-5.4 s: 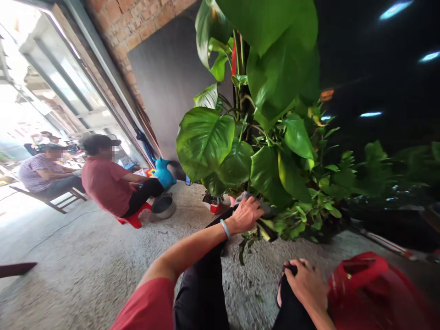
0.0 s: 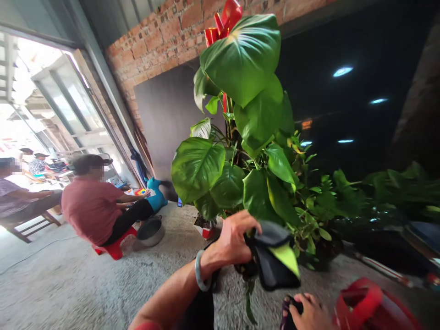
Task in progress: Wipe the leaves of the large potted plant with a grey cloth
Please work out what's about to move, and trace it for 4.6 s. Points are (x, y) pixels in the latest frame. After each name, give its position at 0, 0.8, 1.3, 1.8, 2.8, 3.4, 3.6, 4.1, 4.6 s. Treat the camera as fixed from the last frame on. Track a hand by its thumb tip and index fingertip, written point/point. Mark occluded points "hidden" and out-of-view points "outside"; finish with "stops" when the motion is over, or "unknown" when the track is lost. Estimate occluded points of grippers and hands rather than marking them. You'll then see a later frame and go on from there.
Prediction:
grey and yellow-green cloth: (274, 256) (252, 211) (249, 215) (236, 213) (247, 225) (232, 268) (236, 283) (269, 292) (271, 306)
left hand: (256, 244)/(260, 239) (237, 223)/(243, 215) (242, 220)/(246, 213) (226, 221)/(231, 212) (236, 223)/(240, 214) (226, 268)/(225, 258) (235, 277)/(228, 274) (263, 302)/(265, 297) (254, 281)/(244, 284)
right hand: (297, 304)/(292, 302) (290, 302)/(288, 298) (289, 303)/(287, 298) (288, 303)/(284, 298) (288, 304)/(286, 299) (294, 302)/(294, 301) (274, 306)/(271, 298) (258, 316)/(261, 295) (273, 307)/(288, 324)

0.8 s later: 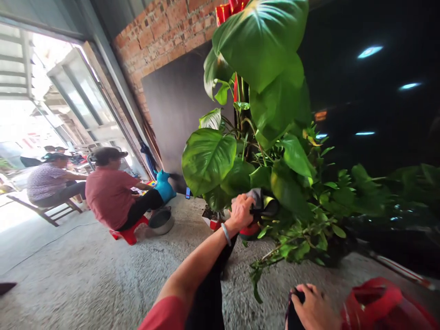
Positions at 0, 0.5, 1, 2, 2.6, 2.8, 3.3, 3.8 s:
grey and yellow-green cloth: (262, 204) (258, 209) (245, 206) (256, 218) (240, 259) (245, 273) (279, 284) (281, 297)
left hand: (247, 216)/(253, 209) (250, 213)/(255, 206) (235, 213)/(240, 205) (245, 216)/(249, 208) (235, 258)/(233, 249) (244, 268)/(236, 264) (273, 293)/(275, 288) (265, 273)/(253, 275)
right hand: (298, 294)/(296, 291) (297, 295)/(294, 290) (296, 295)/(292, 290) (296, 296)/(294, 291) (303, 294)/(302, 293) (283, 298)/(280, 289) (268, 306)/(270, 286) (283, 298)/(297, 315)

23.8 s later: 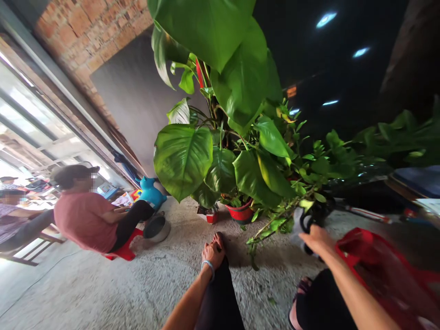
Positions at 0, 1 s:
left hand: (221, 250)/(221, 249) (244, 261)/(245, 256)

